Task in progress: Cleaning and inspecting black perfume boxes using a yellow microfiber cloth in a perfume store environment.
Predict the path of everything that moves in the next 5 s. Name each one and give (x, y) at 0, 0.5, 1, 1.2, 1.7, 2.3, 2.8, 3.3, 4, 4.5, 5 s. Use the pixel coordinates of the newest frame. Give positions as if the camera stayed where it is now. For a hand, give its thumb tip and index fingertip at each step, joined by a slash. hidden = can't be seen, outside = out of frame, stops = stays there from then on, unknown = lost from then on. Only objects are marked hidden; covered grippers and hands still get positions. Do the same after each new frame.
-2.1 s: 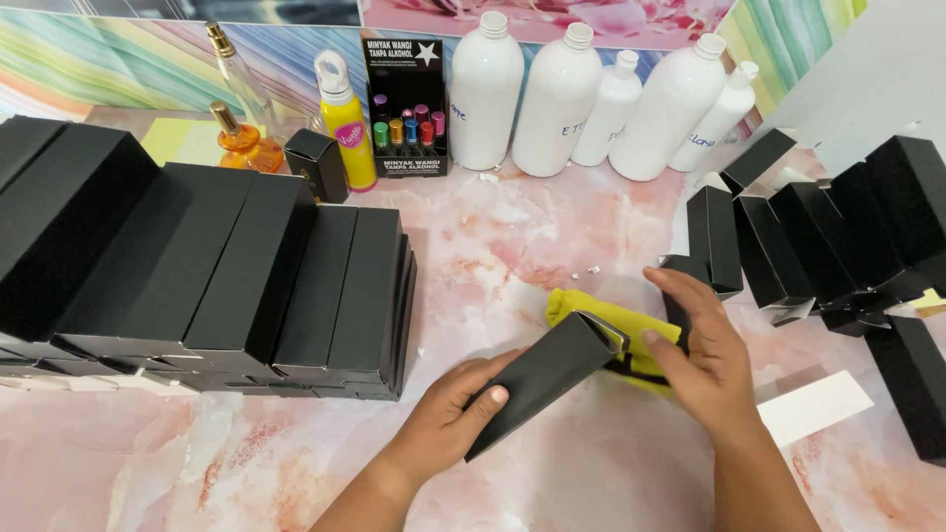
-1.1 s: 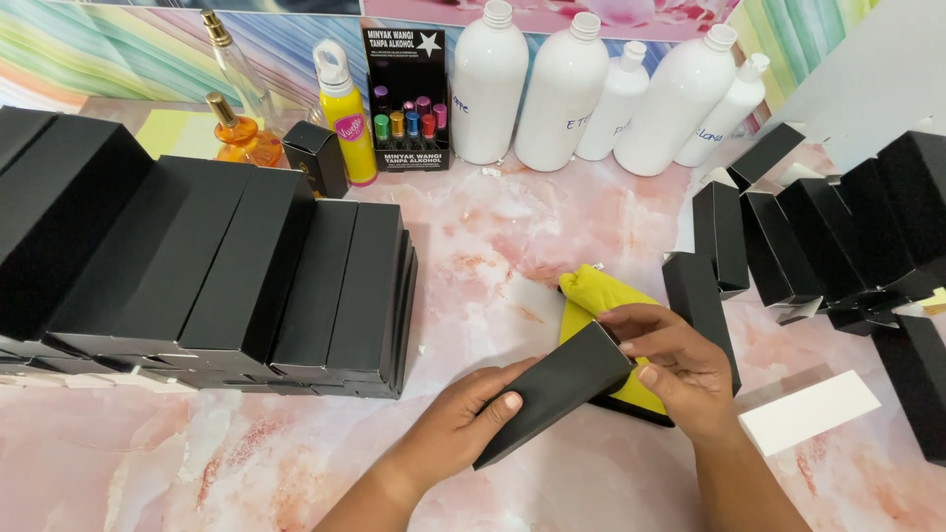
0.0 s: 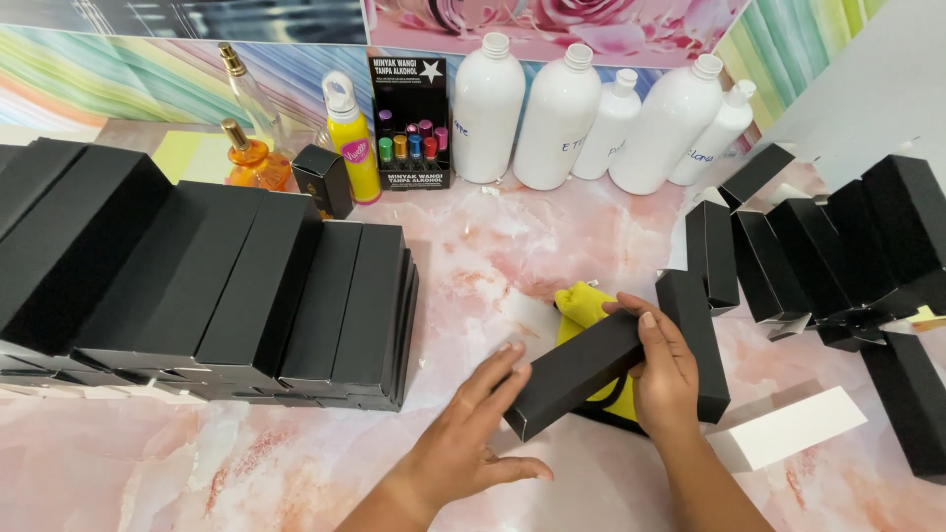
long black perfume box: (576, 372) (573, 350) (358, 274) (325, 279) (311, 282) stops
long black perfume box: (695, 340) (695, 340) (695, 340) (695, 340) (695, 340) (695, 340) (695, 340) (695, 340) (730, 342) (550, 361) (541, 362)
left hand: (547, 476)/(529, 368) (521, 409)/(514, 388) (407, 429)/(307, 382) (392, 431)/(303, 376) (345, 431)/(265, 375) (492, 435)/(490, 381) (556, 362)/(566, 342) (572, 337)/(585, 309) (714, 338)/(666, 305) (464, 405)/(450, 324) (462, 354)/(471, 312)
right hand: (648, 318)/(620, 302) (640, 314)/(642, 299) (420, 208)/(423, 181) (362, 207)/(362, 185) (342, 210)/(344, 191) (491, 276)/(487, 242) (567, 368)/(580, 333) (585, 385)/(587, 335) (756, 382)/(759, 346) (636, 331)/(619, 307) (600, 336)/(599, 302)

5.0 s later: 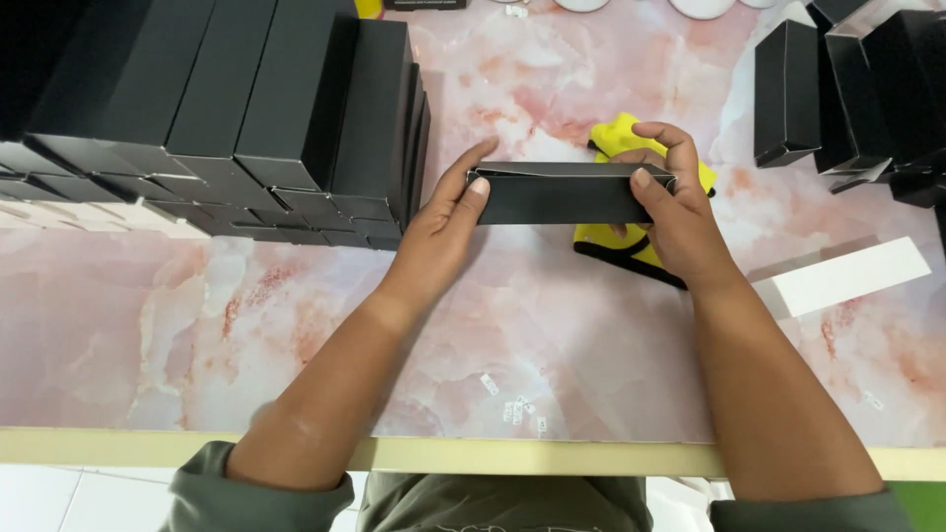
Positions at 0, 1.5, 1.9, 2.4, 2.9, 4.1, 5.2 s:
long black perfume box: (569, 195) (552, 220) (559, 230) (556, 220) (565, 236) (558, 226) (550, 223)
left hand: (479, 181)/(490, 136) (524, 259)/(492, 201) (524, 270)/(493, 186) (526, 261)/(498, 200) (535, 272)/(511, 203) (514, 230)/(500, 178) (510, 231)/(511, 220)
right hand: (639, 172)/(641, 133) (701, 198)/(634, 138) (624, 216)/(617, 189) (664, 224)/(653, 163) (637, 217)/(618, 208) (605, 224)/(609, 215) (592, 230)/(597, 222)

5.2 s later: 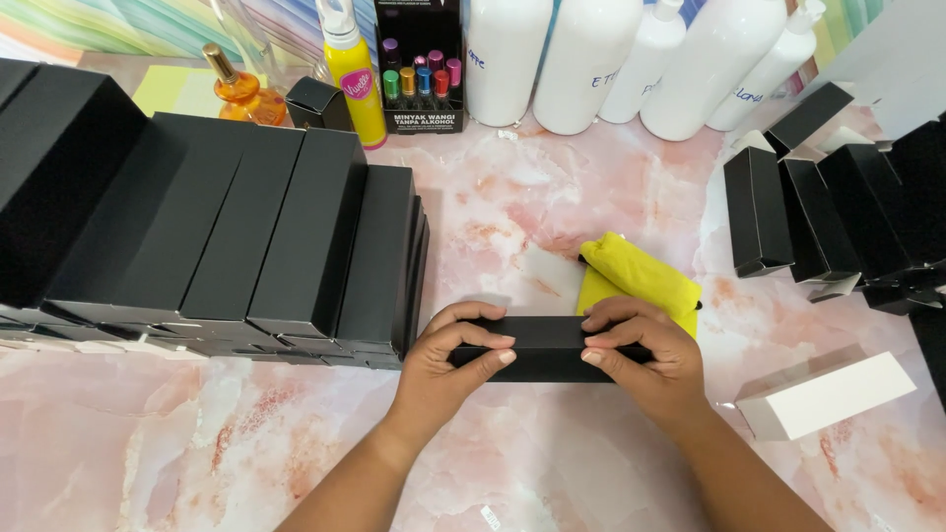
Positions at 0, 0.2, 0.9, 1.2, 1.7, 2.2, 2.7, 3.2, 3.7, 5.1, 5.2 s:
long black perfume box: (547, 349) (551, 349) (563, 348) (600, 335) (582, 331) (596, 345) (587, 344) (588, 352) (547, 278) (500, 275) (501, 278)
yellow microfiber cloth: (639, 287) (639, 287) (639, 287) (639, 287) (639, 287) (639, 287) (639, 287) (639, 287) (620, 314) (564, 333) (601, 316)
left hand: (508, 355)/(509, 345) (511, 358)/(509, 352) (506, 357)/(506, 332) (535, 391)/(546, 332) (529, 392)/(530, 316) (505, 390)/(539, 328) (504, 393)/(537, 331) (556, 412)/(549, 328) (512, 292)/(526, 267) (463, 282)/(518, 284) (465, 283)/(528, 297)
right hand: (588, 351)/(592, 346) (591, 354)/(596, 349) (622, 318)/(607, 302) (696, 299)/(727, 270) (686, 339)/(675, 269) (706, 342)/(679, 298) (684, 328)/(665, 281) (666, 324)/(652, 288) (641, 272)/(645, 248) (570, 364)/(578, 340) (596, 335)/(625, 316)

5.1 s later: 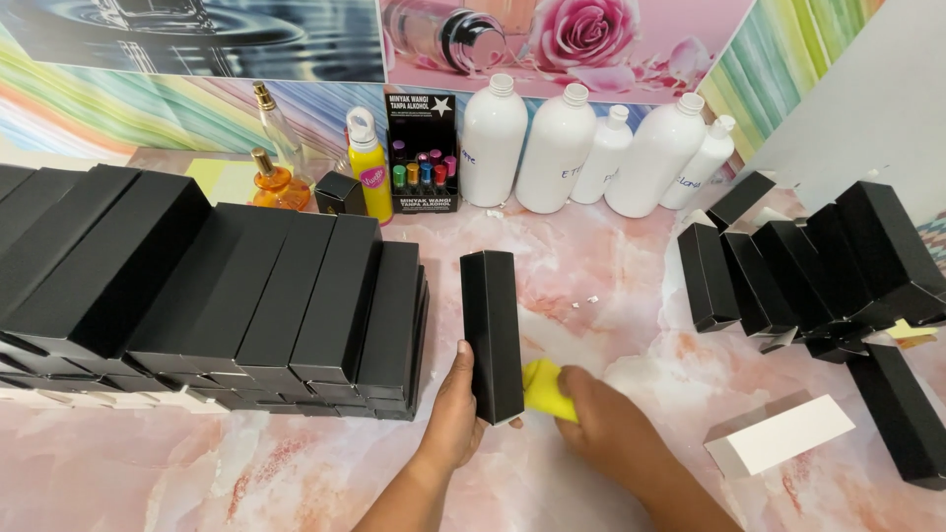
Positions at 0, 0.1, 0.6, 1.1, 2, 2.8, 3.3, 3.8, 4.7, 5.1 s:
long black perfume box: (492, 335) (493, 338) (535, 364) (511, 348) (576, 386) (571, 389) (508, 349) (511, 350) (533, 365) (523, 348)
yellow microfiber cloth: (550, 389) (582, 372) (555, 381) (533, 393) (589, 333) (589, 333) (595, 363) (558, 397) (576, 361) (531, 425)
left hand: (461, 342)/(508, 344) (463, 343)/(517, 355) (504, 357)/(535, 362) (479, 349)/(516, 352) (542, 405)/(549, 361) (532, 389)/(546, 361) (484, 352)/(522, 367) (483, 349)/(514, 354) (509, 360)/(528, 346) (493, 353)/(509, 337)
right hand: (556, 417)/(563, 395) (578, 389)/(603, 372) (579, 408)/(572, 389) (545, 444)/(542, 414) (636, 361)/(640, 345) (640, 355)/(637, 346) (608, 344)/(610, 333) (590, 421)/(585, 381) (598, 386)/(599, 348) (554, 437)/(543, 406)

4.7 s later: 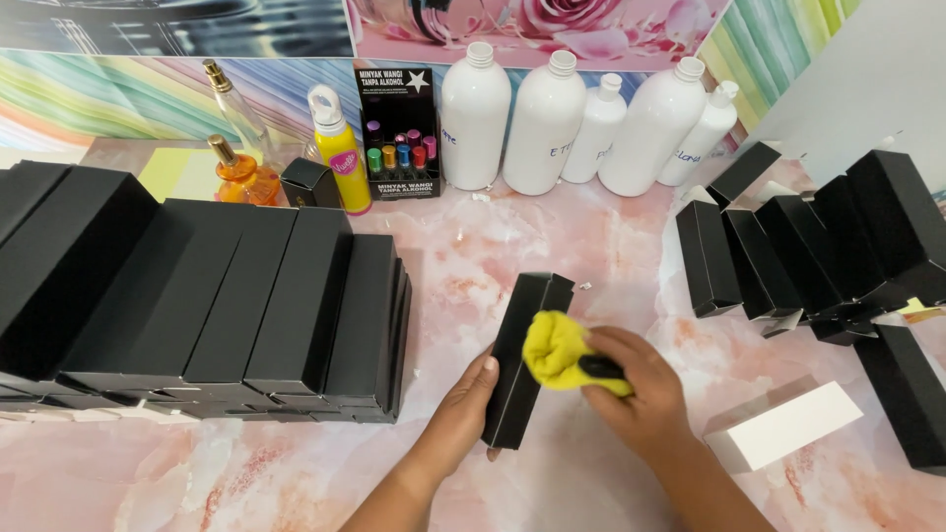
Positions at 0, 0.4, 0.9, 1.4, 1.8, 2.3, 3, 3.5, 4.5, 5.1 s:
long black perfume box: (522, 359) (511, 341) (521, 337) (533, 354) (503, 330) (507, 335) (505, 336) (524, 316) (529, 309) (484, 296)
yellow microfiber cloth: (568, 355) (521, 423) (543, 400) (580, 348) (574, 329) (594, 337) (594, 337) (588, 349) (593, 347) (527, 411)
left hand: (496, 356)/(518, 338) (479, 350)/(497, 329) (492, 365)/(496, 334) (503, 368)/(510, 333) (480, 355)/(479, 322) (484, 362)/(494, 335) (491, 365)/(500, 334) (517, 375)/(492, 321) (532, 392)/(504, 331) (494, 356)/(483, 331)
right hand: (592, 379)/(592, 340) (545, 435)/(533, 404) (565, 417)/(558, 381) (589, 380)/(605, 337) (585, 359)/(590, 317) (523, 430)/(540, 417) (534, 418)/(533, 399) (623, 320)/(629, 304) (593, 383)/(627, 357) (561, 442)/(533, 421)

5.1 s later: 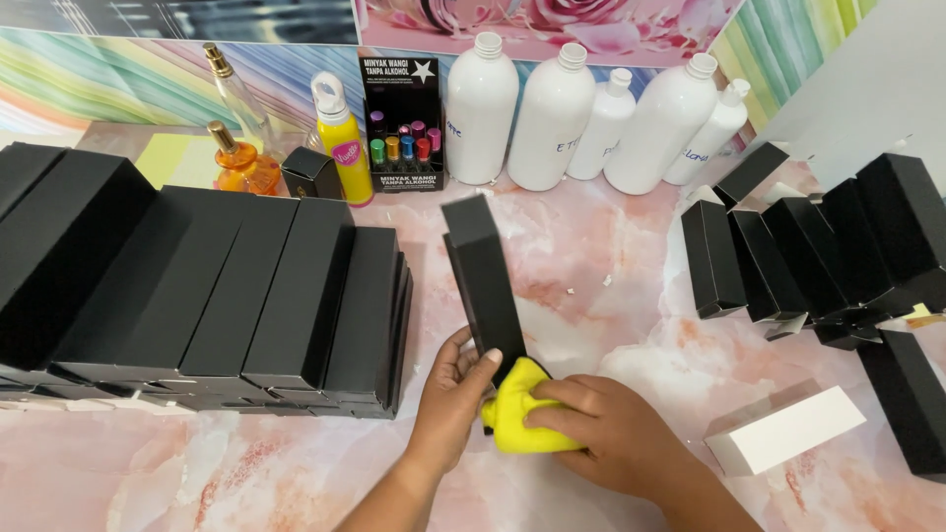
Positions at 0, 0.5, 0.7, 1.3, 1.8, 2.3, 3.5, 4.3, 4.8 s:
long black perfume box: (485, 293) (490, 294) (512, 305) (555, 358) (575, 367) (554, 343) (587, 364) (534, 293) (371, 301)
yellow microfiber cloth: (526, 409) (553, 380) (605, 364) (661, 335) (608, 313) (615, 354) (598, 350) stops
left hand: (494, 353)/(483, 328) (496, 359)/(478, 325) (508, 372)/(485, 325) (506, 386)/(515, 340) (525, 402)/(533, 352) (537, 407)/(529, 340) (535, 400)/(532, 345) (576, 460)/(514, 411) (523, 437)/(403, 383)
right hand: (559, 441)/(532, 419) (569, 419)/(552, 394) (619, 394)/(625, 378) (671, 357)/(669, 355) (633, 370)/(622, 352) (621, 378)/(593, 338) (707, 357)/(661, 320) (622, 241)/(617, 215) (417, 212)/(414, 196)

